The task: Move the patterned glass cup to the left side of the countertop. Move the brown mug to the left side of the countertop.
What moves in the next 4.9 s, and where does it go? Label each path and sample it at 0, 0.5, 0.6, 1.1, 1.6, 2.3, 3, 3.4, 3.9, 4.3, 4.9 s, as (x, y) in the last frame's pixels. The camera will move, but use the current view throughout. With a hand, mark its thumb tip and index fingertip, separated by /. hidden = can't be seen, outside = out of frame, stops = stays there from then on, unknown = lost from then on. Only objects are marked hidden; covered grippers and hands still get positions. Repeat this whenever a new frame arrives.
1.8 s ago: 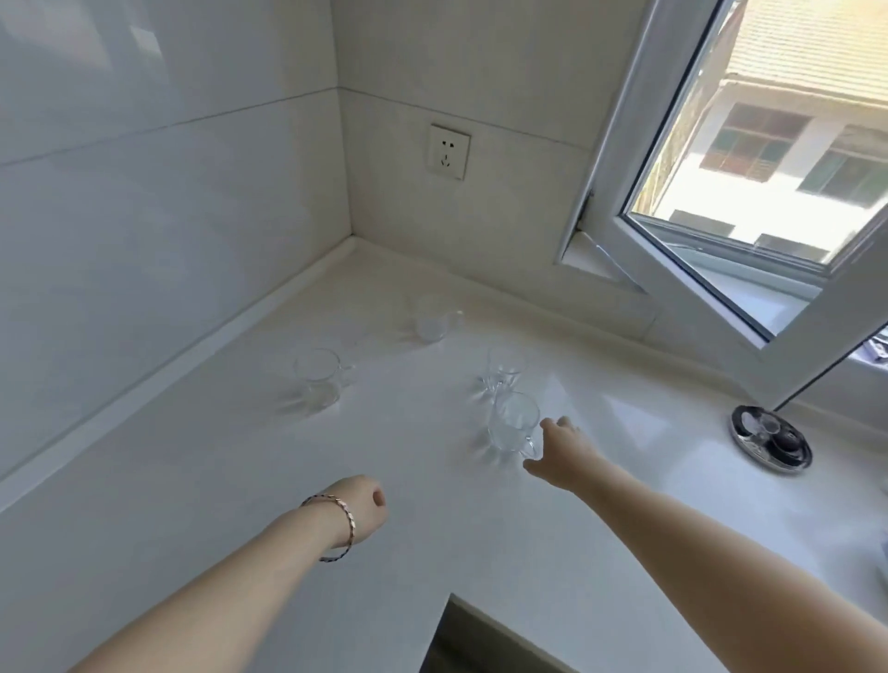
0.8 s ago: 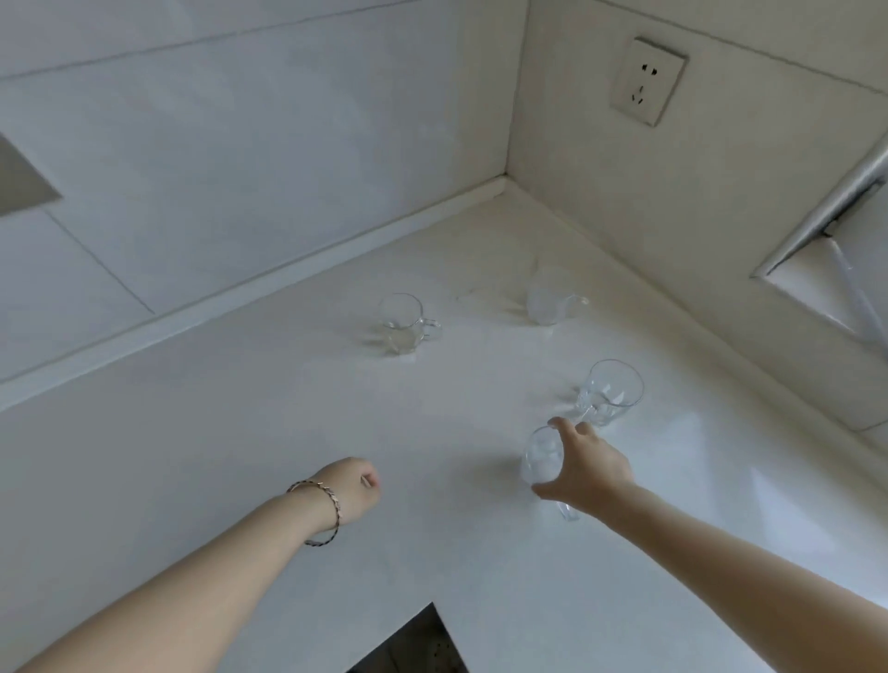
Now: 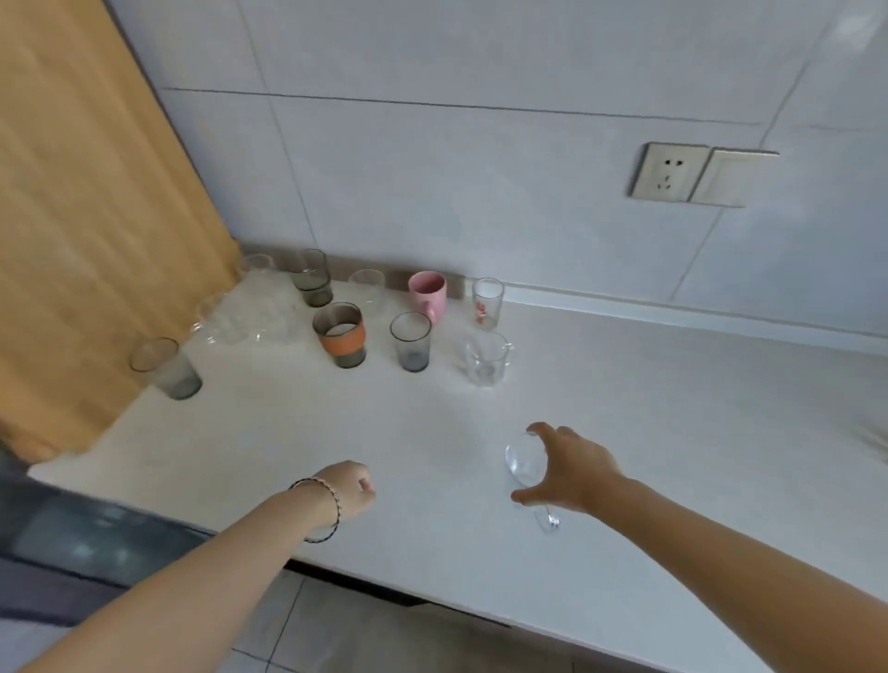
bluish clear glass mug: (529, 466) (343, 388) (311, 375) (238, 364) (246, 367) stops
patterned glass mug: outside outside outside outside outside outside outside outside outside outside (468, 442)
left hand: (369, 485)/(369, 488) (218, 436)/(218, 442) (207, 423)/(206, 429) (179, 404)/(174, 408) (274, 416)/(270, 423) (696, 576)/(695, 585) outside outside outside (711, 558)/(718, 569) (306, 446)/(304, 446)
right hand: (509, 494)/(524, 425) (323, 408)/(351, 361) (291, 394)/(321, 352) (222, 383)/(253, 344) (347, 428)/(370, 416) outside outside outside outside outside (448, 456)/(463, 405)

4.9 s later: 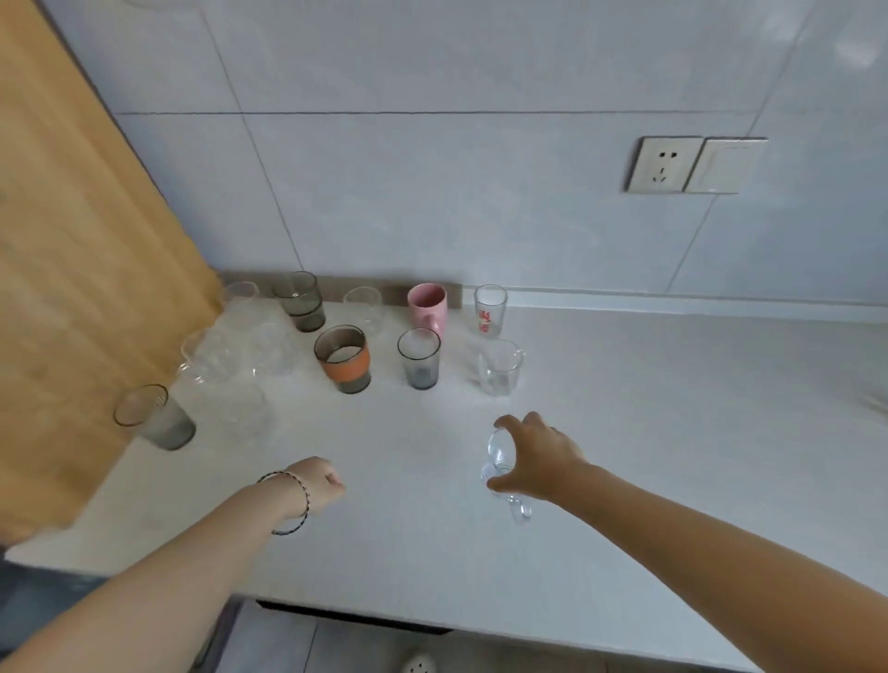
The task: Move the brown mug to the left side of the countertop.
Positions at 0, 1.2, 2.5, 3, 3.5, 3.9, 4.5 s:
patterned glass mug: (502, 461) (332, 420) stops
yellowish clear glass mug: hidden hidden outside (836, 415) (549, 419) (422, 412) (420, 421)
left hand: (328, 488)/(328, 489) (348, 477)/(342, 475) (796, 429)/(804, 435) (686, 436)/(689, 441) (439, 464)/(444, 471) (372, 464)/(375, 470) (459, 466)/(460, 473)
right hand: (488, 481)/(493, 422) (438, 439)/(450, 432) outside (847, 427)/(847, 385) (550, 442)/(549, 387) (420, 435)/(425, 386) (542, 463)/(535, 447)

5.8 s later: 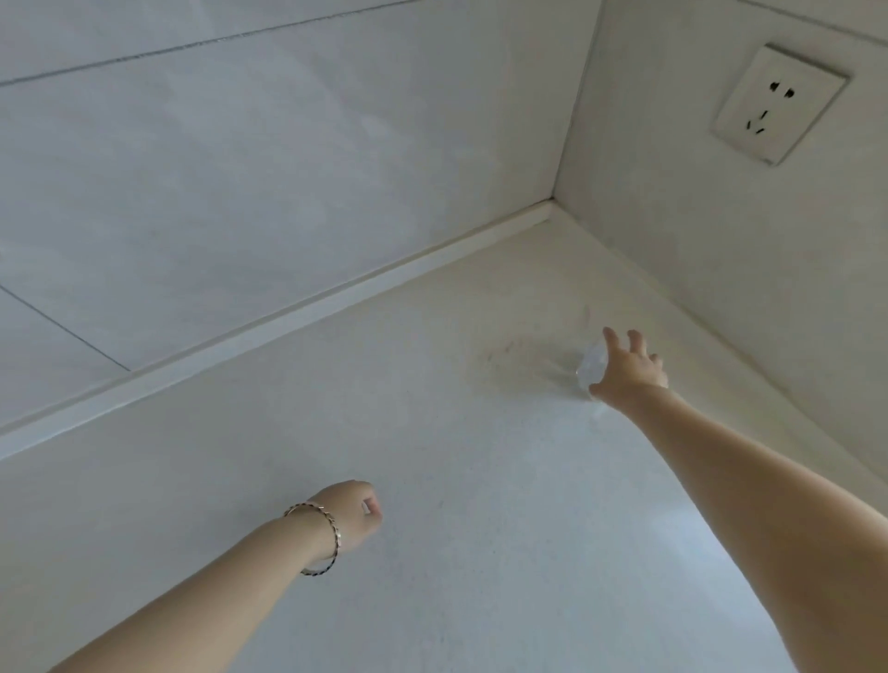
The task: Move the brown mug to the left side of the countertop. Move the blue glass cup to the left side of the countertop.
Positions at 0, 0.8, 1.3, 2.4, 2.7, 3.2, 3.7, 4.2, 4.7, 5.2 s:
frosted bluish glass mug: (595, 368) (306, 549) outside outside stops
left hand: (374, 503)/(378, 512) outside outside outside unknown
right hand: (589, 386)/(605, 329) (285, 614)/(270, 516) outside outside outside outside outside outside outside outside

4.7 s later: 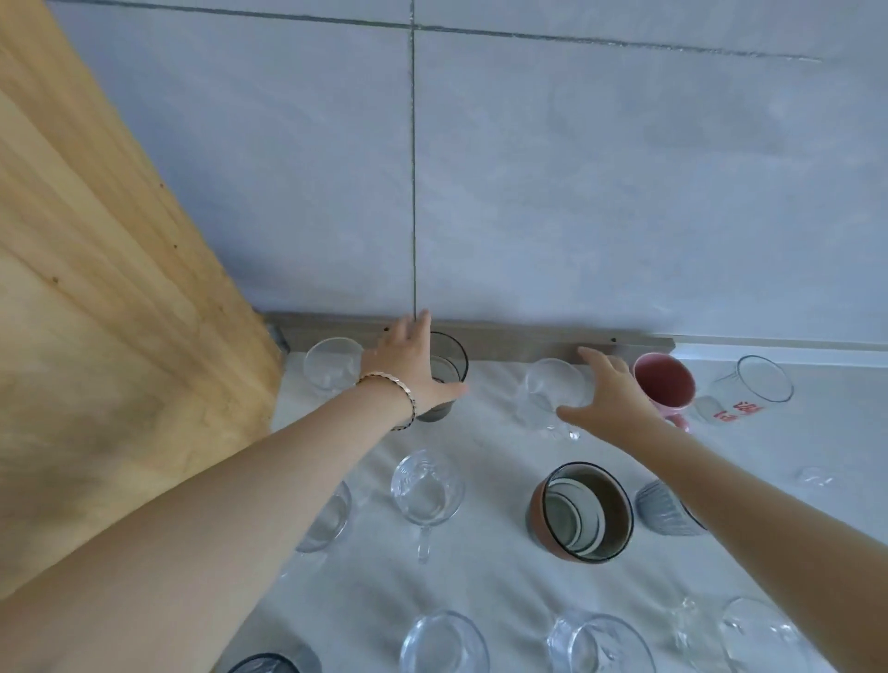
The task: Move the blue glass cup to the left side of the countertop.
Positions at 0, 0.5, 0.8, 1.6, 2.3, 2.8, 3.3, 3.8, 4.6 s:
pink mug: (663, 384) (663, 384) (663, 384) (652, 388) (609, 387) (620, 389) (640, 392) (637, 389) (629, 398)
glass with red characters: (744, 390) (744, 390) (744, 390) (744, 390) (744, 390) (744, 390) (740, 392) (708, 402) (720, 405)
frosted glass mug: (552, 394) (528, 385) (525, 381) (537, 378) (536, 379) (544, 374) (530, 384) stops
left hand: (467, 383)/(426, 304) (463, 390)/(421, 323) (466, 390)/(424, 323) (556, 394)/(528, 341) (562, 399)/(523, 338) (568, 367)/(543, 327) (650, 424)/(636, 355) (658, 412)/(630, 352) (364, 500)/(344, 443)
right hand: (557, 410)/(578, 344) (504, 401)/(553, 374) (500, 400)/(548, 351) (635, 398)/(679, 354) (586, 391)/(630, 363) (598, 402)/(649, 369) (739, 394)/(768, 340) (702, 404)/(731, 367) (500, 498)/(496, 448)

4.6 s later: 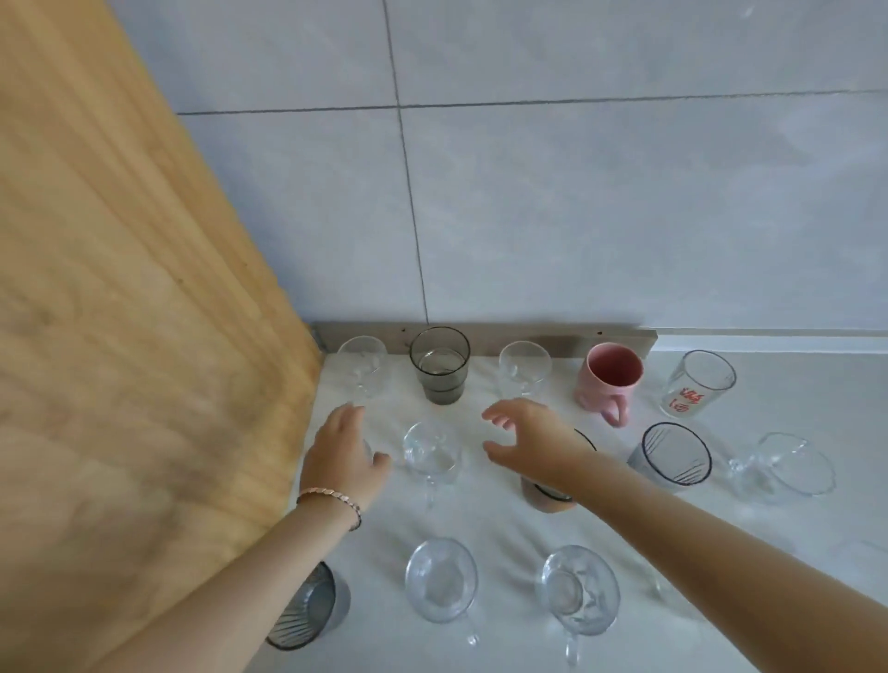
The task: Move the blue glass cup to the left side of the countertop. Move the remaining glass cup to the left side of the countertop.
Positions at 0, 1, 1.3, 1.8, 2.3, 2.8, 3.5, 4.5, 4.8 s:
smoky glass with orange band: (552, 486) (552, 486) (552, 486) (552, 486) (548, 467) (519, 455) (541, 457) (532, 460) (532, 460)
ribbed grey glass: (670, 457) (670, 457) (670, 457) (670, 457) (670, 457) (670, 457) (639, 469) stops
clear glass mug: (783, 468) (783, 468) (783, 468) (783, 468) (783, 468) (783, 468) (783, 468) (748, 468) (728, 475)
left hand: (378, 449)/(364, 409) (386, 452)/(339, 423) (386, 461)/(337, 429) (388, 456)/(337, 430) (456, 479)/(437, 414) (454, 469)/(429, 410) (568, 471)/(527, 405) (658, 499)/(640, 423) (658, 496)/(638, 422)
right hand: (480, 442)/(481, 410) (417, 471)/(447, 406) (416, 471)/(446, 405) (413, 483)/(445, 408) (516, 489)/(564, 415) (480, 460)/(554, 416) (621, 487)/(661, 441) (724, 487)/(760, 439) (718, 512)/(715, 429)

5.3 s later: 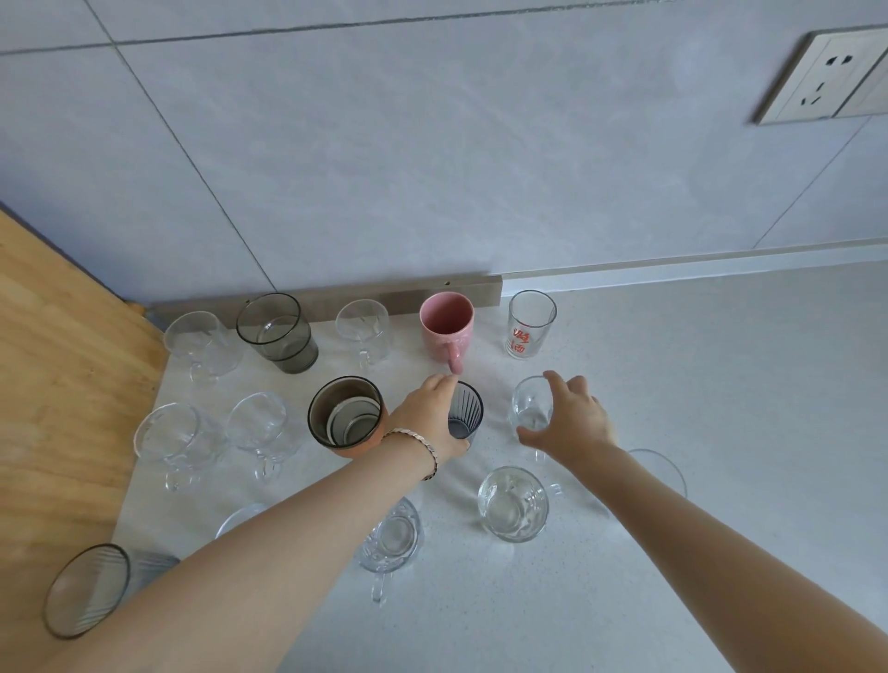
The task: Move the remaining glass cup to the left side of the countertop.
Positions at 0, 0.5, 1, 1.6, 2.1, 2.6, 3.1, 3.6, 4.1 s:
bluish clear glass mug: (244, 522) (244, 522) (244, 522) (244, 522) (253, 562) (223, 557) (236, 554) (233, 556) (228, 566)
patterned glass mug: (391, 536) (391, 536) (391, 536) (391, 536) (391, 536) (391, 536) (381, 532) (337, 549) (337, 554)
smoky glass with orange band: (348, 416) (372, 408) (361, 414) (352, 418) stops
ribbed grey glass: (100, 587) (100, 587) (100, 587) (100, 587) (122, 565) (135, 553) (132, 562) stops
left hand: (470, 437)/(457, 367) (393, 392)/(375, 355) (366, 415)/(342, 367) (173, 529)/(144, 462) (156, 578)/(114, 534) (164, 570)/(119, 524) (258, 572)/(247, 489) (262, 575)/(240, 495) (290, 554)/(251, 477)
right hand: (516, 429)/(545, 371) (439, 347)/(452, 287) (435, 339)/(444, 292) (249, 540)/(262, 455) (220, 600)/(276, 505) (196, 600)/(266, 493) (346, 586)/(396, 487) (311, 587)/(356, 494) (321, 604)/(373, 480)

